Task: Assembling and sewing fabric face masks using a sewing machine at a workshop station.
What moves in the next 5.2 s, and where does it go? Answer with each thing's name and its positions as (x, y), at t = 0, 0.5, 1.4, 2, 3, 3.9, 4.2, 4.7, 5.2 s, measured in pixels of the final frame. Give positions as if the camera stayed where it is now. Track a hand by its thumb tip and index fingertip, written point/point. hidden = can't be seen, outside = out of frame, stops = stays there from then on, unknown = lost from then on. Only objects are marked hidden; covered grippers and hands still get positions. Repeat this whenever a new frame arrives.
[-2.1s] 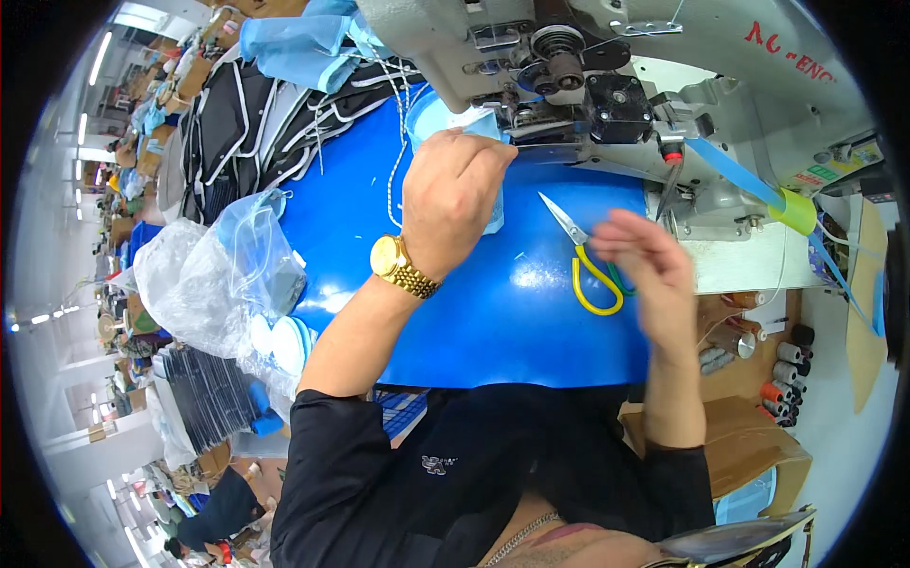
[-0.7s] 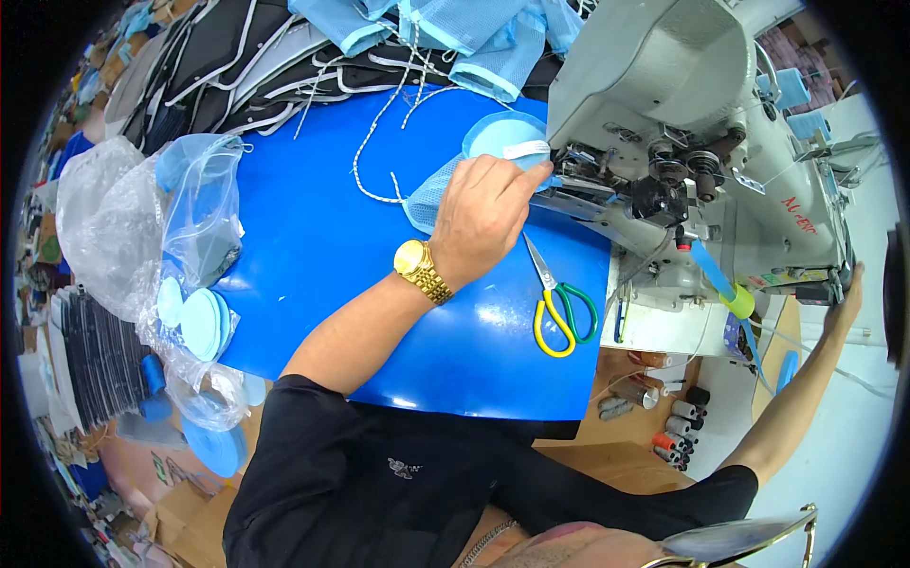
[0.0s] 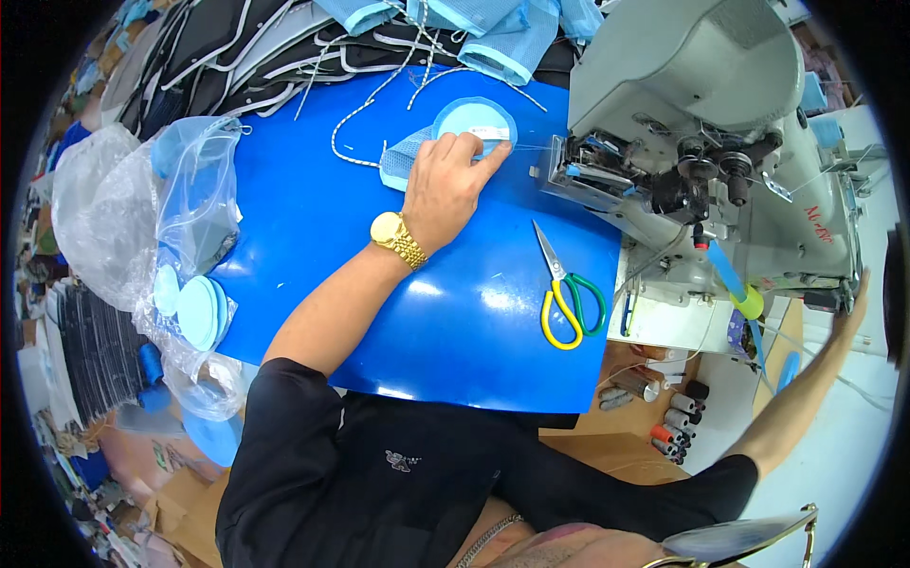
light blue mesh pouch with round base: (458, 135) (465, 141) (366, 249) (350, 295) hidden hidden hidden hidden hidden
yellow and green handled scissors: (562, 287) (562, 287) (567, 273) (565, 265) (564, 272) (567, 279) stops
left hand: (477, 169)/(508, 149) (491, 170)/(518, 155) (255, 235)/(255, 221) (253, 276)/(253, 244) (489, 109)/(490, 104) (558, 156)/(547, 146) (560, 164)/(550, 153) (547, 159)/(546, 129) (564, 172)/(557, 129)
right hand: (861, 274)/(848, 263) (856, 299)/(848, 279) (567, 290)/(567, 271) (566, 277)/(568, 263) (560, 293)/(564, 281) (690, 228)/(726, 209) (693, 221)/(702, 217) (699, 229)/(711, 222) (566, 347)/(578, 333)

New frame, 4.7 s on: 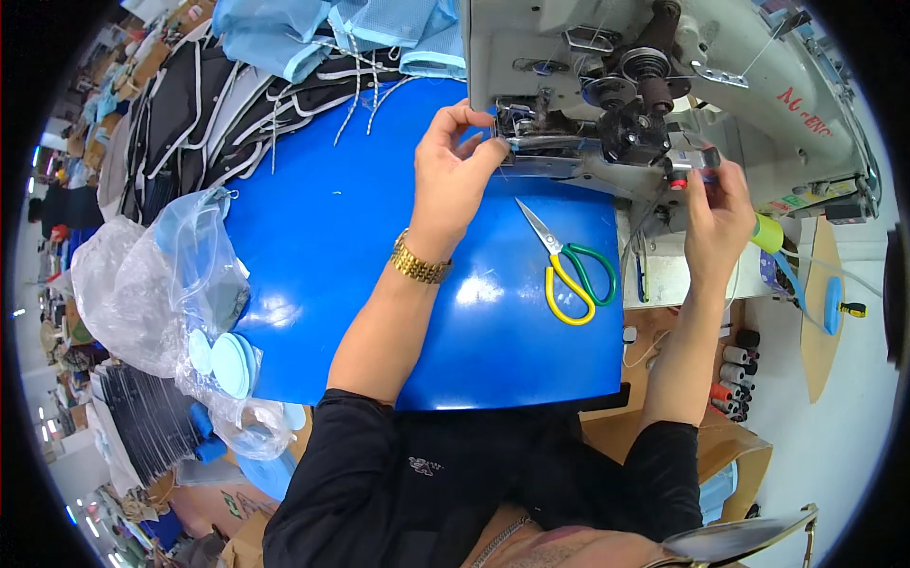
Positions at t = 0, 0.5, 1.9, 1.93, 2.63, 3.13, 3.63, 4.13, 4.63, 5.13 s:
light blue mesh drawstring sleeve: hidden hidden (724, 512) (724, 512) (712, 477) (750, 526) (411, 404) (353, 343) (342, 327) (383, 338)
yellow and green handled scissors: (562, 258) (562, 258) (562, 258) (562, 258) (562, 258) (562, 258) (562, 258) (568, 244) (571, 242) (460, 347)
left hand: (500, 141)/(489, 112) (520, 149)/(501, 108) (429, 216)/(427, 199) (427, 218)/(425, 201) (427, 217)/(425, 207) (542, 367)/(558, 353) (475, 381)/(460, 344) (382, 373)/(367, 354) (368, 342)/(368, 327) (393, 339)/(401, 338)
right hand: (685, 166)/(697, 154) (582, 326)/(591, 309) (617, 420)/(627, 408) (637, 437)/(649, 425) (689, 481)/(688, 480) (777, 541)/(778, 533) (528, 317)/(517, 305) (578, 281)/(588, 257) (580, 270)/(589, 225) (445, 352)/(429, 315)

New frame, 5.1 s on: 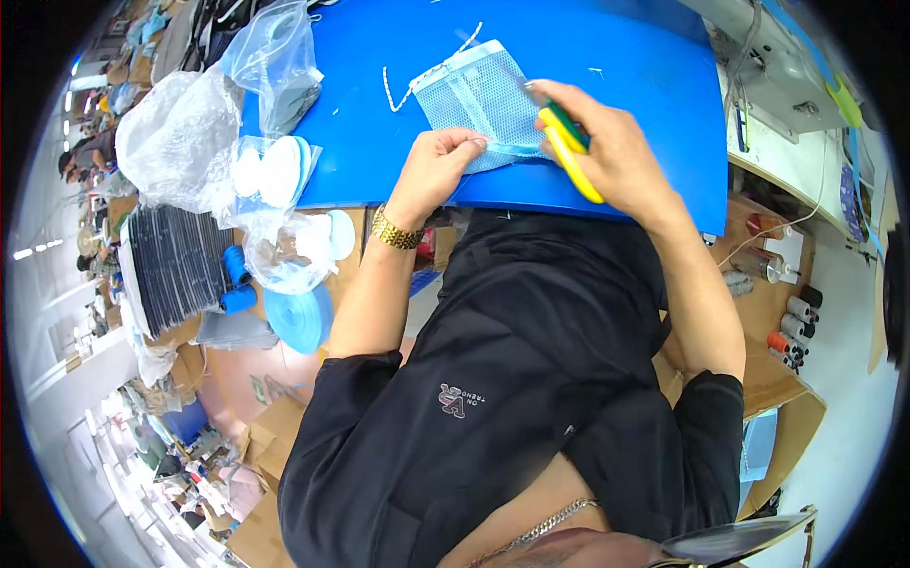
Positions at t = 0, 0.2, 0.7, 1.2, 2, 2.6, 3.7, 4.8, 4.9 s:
light blue mesh drawstring sleeve: (479, 102) (487, 105) (501, 119) (513, 126) (526, 116) (521, 131) stops
yellow and green handled scissors: (563, 135) (538, 137) (559, 113) (590, 133) (691, 184) (672, 176) (669, 119) stops
small dark thread snips: (741, 125) (741, 125) (741, 125) (741, 125) (741, 125) (741, 125) hidden (605, 161) (609, 162)
left hand: (480, 141)/(487, 146) (495, 147)/(500, 151) (508, 161)/(507, 140) (533, 218)/(529, 147) (543, 186)/(543, 163) (557, 141)/(555, 126) (569, 175)/(573, 156) (615, 175)/(621, 123) (618, 178)/(624, 127)
right hand: (546, 139)/(535, 87) (530, 151)/(519, 107) (540, 146)/(538, 98) (560, 154)/(571, 102) (687, 188)/(670, 137) (666, 176)/(642, 141) (705, 128)/(714, 117) (669, 165)/(655, 129) (668, 166)/(655, 129)

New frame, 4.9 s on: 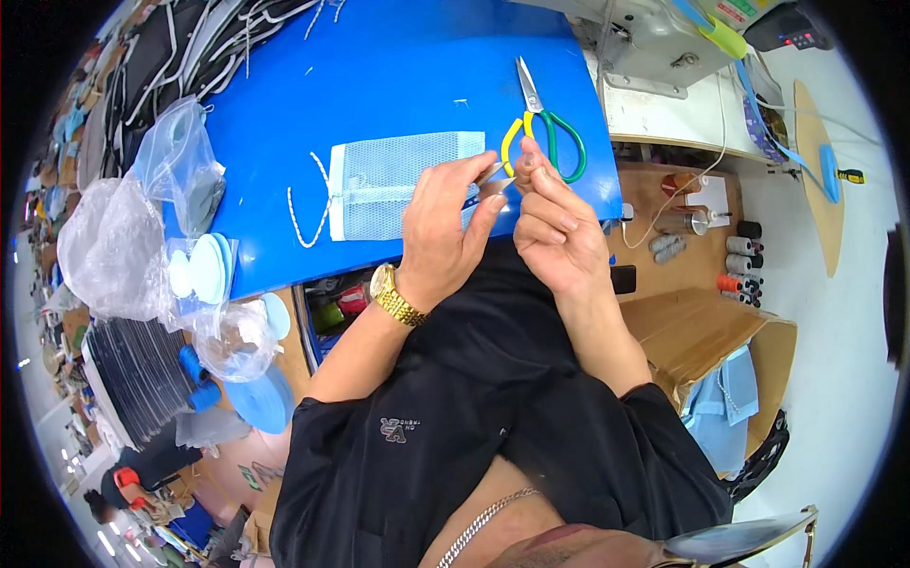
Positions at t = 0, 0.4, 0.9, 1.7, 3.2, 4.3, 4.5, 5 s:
light blue mesh drawstring sleeve: (394, 185) (394, 185) (394, 185) (394, 185) (394, 185) (409, 173) (402, 176) (385, 177)
small dark thread snips: (488, 186) (504, 180) (506, 181) (512, 180) (463, 192) (623, 89) (629, 100) (625, 98)
left hand: (498, 199)/(489, 151) (503, 195)/(502, 158) (505, 195)/(503, 160) (503, 196)/(508, 161) (484, 179)/(481, 170) (440, 196)/(442, 184) (487, 216)/(465, 190) (415, 208)/(410, 199)
right hand: (545, 171)/(524, 139) (544, 171)/(520, 137) (542, 172)/(514, 139) (540, 178)/(514, 143) (532, 184)/(518, 150) (623, 102)/(625, 102) (621, 107)/(634, 100) (645, 137)/(644, 121)

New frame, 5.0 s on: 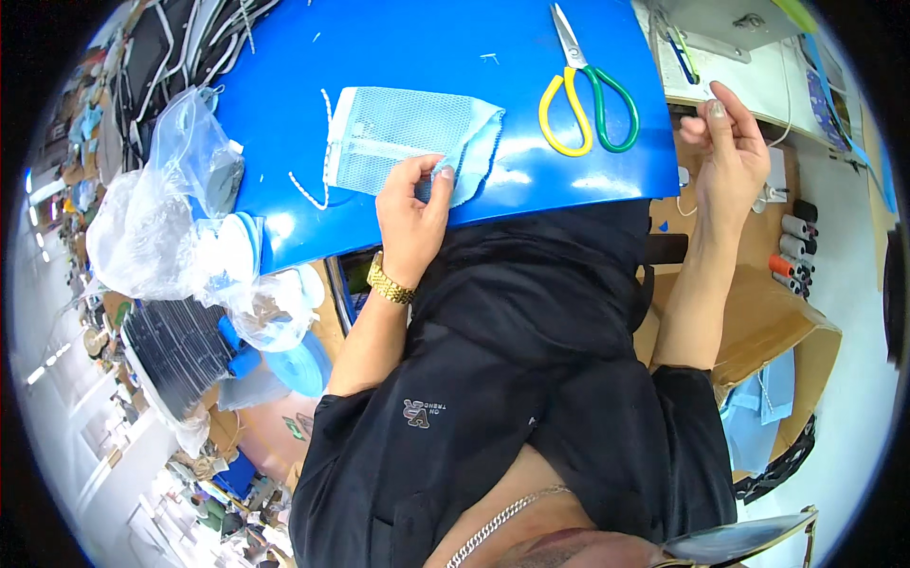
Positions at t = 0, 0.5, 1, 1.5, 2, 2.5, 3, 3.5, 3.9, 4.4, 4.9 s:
light blue mesh drawstring sleeve: (409, 142) (403, 144) (398, 127) (374, 91) (449, 123) (460, 114) (454, 109) stops
light blue round fabric disc: (242, 250) (242, 250) (242, 250) (242, 250) (242, 250) (242, 250) (249, 235) (242, 236) (243, 236) (246, 232) (252, 234)
left hand: (447, 173)/(441, 163) (428, 177)/(434, 163) (424, 168)/(412, 155) (346, 115)/(357, 62) (426, 135)/(427, 147) (368, 148)/(366, 137) (243, 244)/(232, 247) (266, 241)/(254, 236) (265, 243)/(262, 242) stops
right hand: (707, 102)/(706, 82) (461, 152)/(454, 124) (448, 147)/(449, 106) (461, 109)/(422, 74) (497, 177)/(480, 159) (505, 145)/(506, 142) (510, 135)/(507, 131) (514, 138)/(511, 133) stops

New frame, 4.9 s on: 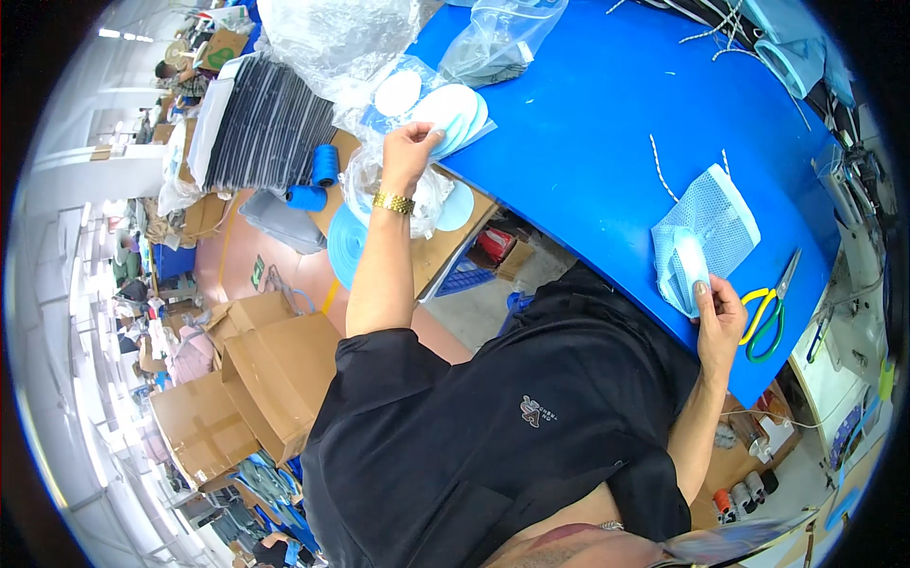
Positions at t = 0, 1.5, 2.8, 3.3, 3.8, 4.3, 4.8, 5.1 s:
light blue round fabric disc: (445, 116) (666, 303) (670, 295) (672, 306) (672, 309) (668, 310) (663, 310) (663, 315)
left hand: (439, 132)/(438, 128) (668, 274)/(666, 258) (665, 260)/(661, 249) (638, 270)/(654, 269) (631, 282)/(665, 286) (650, 282)/(657, 269) (667, 282)/(660, 265) (669, 281)/(659, 264)
right hand: (698, 284)/(698, 276) (690, 291)/(686, 286) (683, 285)/(683, 288) (679, 301)/(691, 296) (675, 309)/(687, 305) (672, 307)/(683, 303) (672, 305)/(681, 306) (675, 307)/(683, 311)

